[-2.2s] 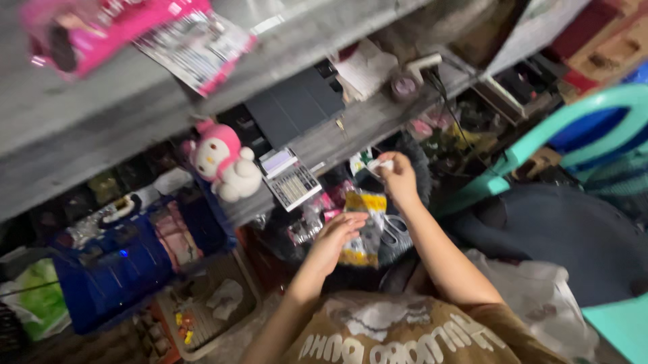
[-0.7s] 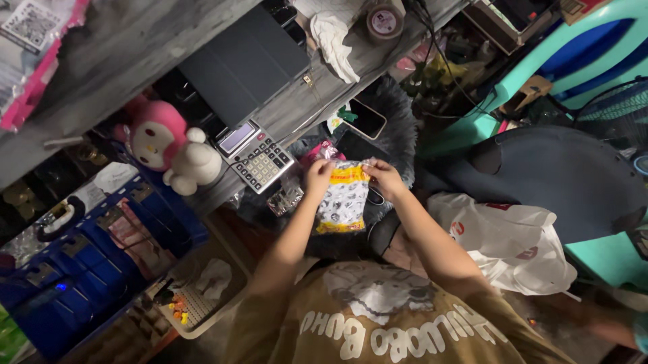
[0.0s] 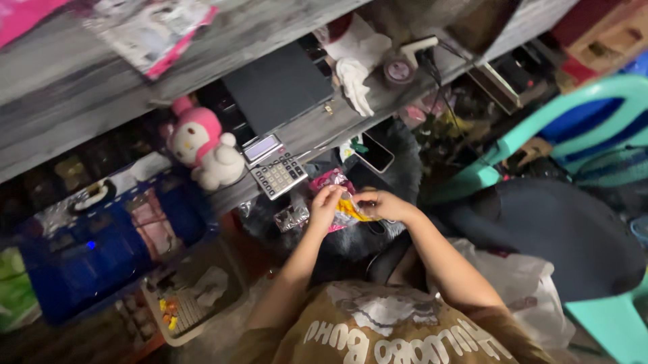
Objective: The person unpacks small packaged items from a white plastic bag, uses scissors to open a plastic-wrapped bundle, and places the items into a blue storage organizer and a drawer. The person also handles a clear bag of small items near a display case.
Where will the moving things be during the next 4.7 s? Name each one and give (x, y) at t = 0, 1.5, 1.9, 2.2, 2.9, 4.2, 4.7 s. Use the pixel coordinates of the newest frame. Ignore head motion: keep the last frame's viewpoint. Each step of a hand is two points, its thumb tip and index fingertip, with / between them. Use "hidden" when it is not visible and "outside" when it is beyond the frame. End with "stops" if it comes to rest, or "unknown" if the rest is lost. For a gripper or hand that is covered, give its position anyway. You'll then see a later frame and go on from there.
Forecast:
clear and yellow packet of small wrapped items: (349, 209) (362, 219) (356, 220) (353, 219) (365, 226) stops
black and white handled scissors: (377, 224) (377, 224) (377, 224) (381, 222) (433, 223) (424, 222) (418, 223)
left hand: (339, 191)/(342, 190) (362, 204)/(361, 204) (348, 211)/(342, 206) (345, 212)/(331, 209) (371, 213)/(366, 209) (392, 208)/(392, 205) (391, 208)/(397, 193)
right hand: (362, 212)/(352, 202) (374, 202)/(375, 201) (374, 202)/(373, 200) (375, 226)/(377, 210) (435, 245)/(431, 218) (427, 248)/(424, 217) (417, 247)/(415, 214)

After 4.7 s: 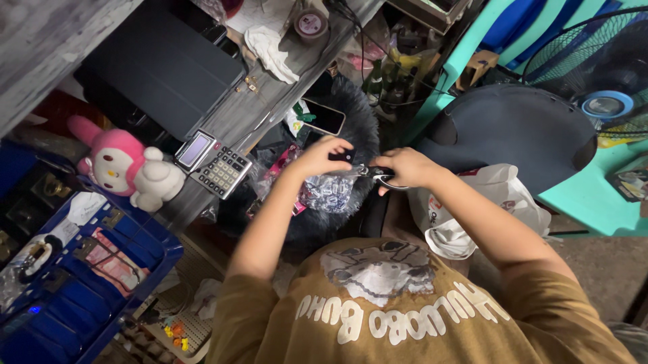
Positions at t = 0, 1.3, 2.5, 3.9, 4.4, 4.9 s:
clear and yellow packet of small wrapped items: (329, 190) (324, 188) (323, 192) (314, 171) (326, 171) (318, 165)
black and white handled scissors: (372, 173) (368, 173) hidden (354, 149) (359, 149) (350, 156)
left hand: (347, 167)/(348, 151) (333, 171)/(331, 169) (355, 172)/(352, 169) (303, 176)/(303, 172) (316, 175)/(319, 174) (324, 189)/(304, 164)
right hand: (381, 196)/(371, 165) (378, 196)/(369, 164) (347, 184)/(343, 174) (354, 162)/(352, 149) (359, 158)/(355, 152) (347, 165)/(345, 161)

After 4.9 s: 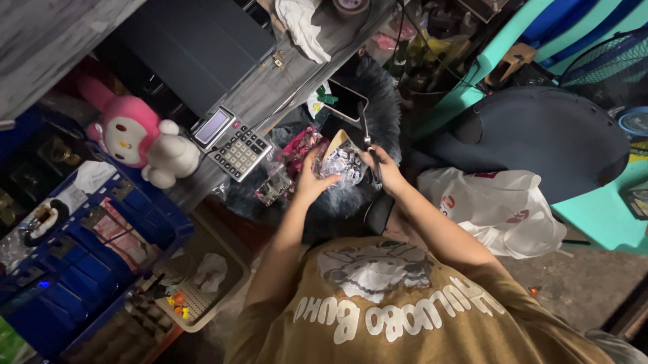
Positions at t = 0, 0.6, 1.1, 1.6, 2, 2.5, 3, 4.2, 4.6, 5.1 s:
crumpled white tissue: (302, 27) (302, 27) (293, 11) (386, 63) (401, 101) (400, 114) (381, 104) (362, 122) (368, 121) (350, 101)
black and white handled scissors: (370, 148) (386, 137) (408, 136) (428, 128) (407, 137) (430, 150) (406, 158) (402, 142) (410, 149) (403, 172)
left hand: (338, 178)/(320, 149) (310, 151)/(297, 143) (320, 52)/(322, 17) (367, 83)/(367, 71) (395, 122)/(385, 116) (389, 124)/(390, 111) (384, 109)/(371, 109) (362, 121)/(367, 118) (363, 122)/(375, 120) (338, 106)/(345, 101)
right hand: (364, 155)/(363, 151) (384, 148)/(380, 139) (413, 150)/(394, 135) (452, 149)/(405, 133) (430, 154)/(386, 147) (459, 169)/(404, 153) (435, 169)/(385, 165) (397, 169)/(414, 133) (425, 165)/(395, 150) (429, 183)/(384, 180)

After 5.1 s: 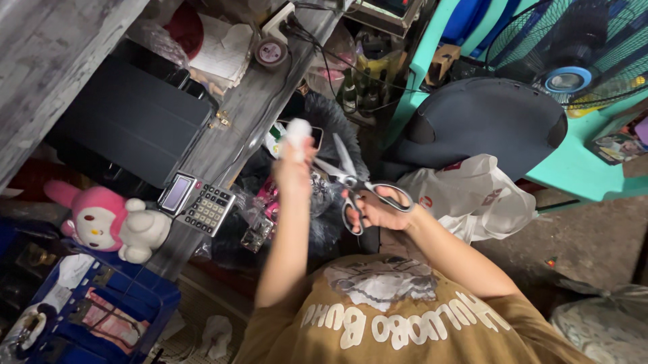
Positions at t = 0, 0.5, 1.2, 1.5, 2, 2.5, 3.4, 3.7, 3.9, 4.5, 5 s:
crumpled white tissue: (298, 134) (317, 157) (299, 150) (277, 151) (283, 175) (293, 160) (231, 79) (231, 79) (231, 79) hidden hidden
black and white handled scissors: (353, 183) (345, 180) (340, 184) (357, 172) (343, 156) stops
white shopping bag: (471, 199) (471, 199) (471, 199) (471, 199) (471, 199) (471, 199) (471, 199) (471, 199) (471, 199) (477, 203) (502, 192)
left hand: (288, 141)/(295, 136) (319, 158)/(322, 154) (312, 153)/(314, 149) (266, 153)/(274, 142) (286, 182)/(281, 173) (287, 171)/(285, 161) (277, 207)/(272, 198) (321, 188)/(324, 192) (386, 186)/(385, 175) (461, 209)/(459, 189) (445, 198)/(458, 194)
right hand: (379, 187)/(343, 196) (370, 181)/(336, 194) (350, 205)/(348, 177) (358, 181)/(356, 165) (344, 170)/(349, 156) (371, 124)/(331, 134) (267, 125)/(269, 96) (340, 154)/(344, 165) (423, 172)/(422, 160) (483, 233)/(483, 218) (563, 201)/(568, 192)

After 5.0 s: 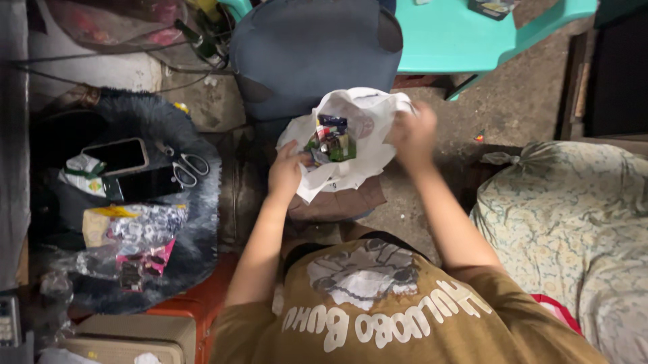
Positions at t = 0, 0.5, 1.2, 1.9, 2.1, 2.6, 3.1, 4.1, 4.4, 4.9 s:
white shopping bag: (342, 140) (338, 159) (327, 143) (319, 139) (329, 143) (334, 139) (340, 152) (332, 147) (330, 133) (330, 133)
bunch of small yellow boxes: hidden hidden hidden (305, 146) (313, 138) (295, 153) (282, 154) (274, 154) (259, 153) (231, 193)
left hand: (295, 164)/(305, 156) (281, 173)/(277, 146) (281, 159)/(271, 133) (276, 162)/(269, 136) (278, 157)/(275, 133) (303, 171)/(278, 137) (293, 168)/(268, 148) (286, 168)/(257, 146) (275, 167)/(238, 143) (230, 211)/(199, 200)
right hand: (400, 127)/(401, 116) (329, 187)/(327, 185) (306, 145)/(310, 142) (303, 152)/(306, 137) (315, 153)/(321, 133) (308, 176)/(307, 134) (331, 195)/(337, 192) (313, 132)/(318, 125) (300, 145)/(298, 140) (255, 195)/(240, 172)

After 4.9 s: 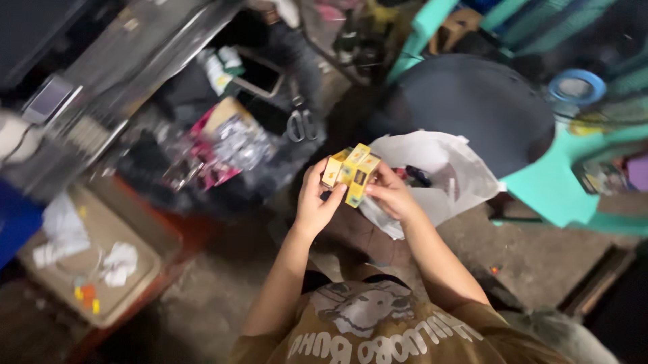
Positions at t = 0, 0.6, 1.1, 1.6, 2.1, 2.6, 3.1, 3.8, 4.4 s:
bunch of small yellow boxes: (351, 172) (270, 198) (246, 208) (236, 197) (219, 191) (334, 192) (410, 187) (425, 167) (339, 117)
left hand: (345, 186)/(327, 159) (225, 199)/(209, 181) (220, 192)/(232, 191) (213, 209)/(210, 191) (227, 192)/(227, 169) (323, 201)/(324, 173) (387, 169)/(389, 152) (415, 201)/(415, 139) (341, 129)/(324, 103)
right hand: (366, 188)/(363, 161) (298, 211)/(297, 198) (255, 233)/(240, 200) (247, 230)/(256, 193) (223, 232)/(205, 214) (351, 217)/(361, 189) (423, 222)/(427, 222) (436, 203)/(433, 202) (341, 155)/(365, 134)

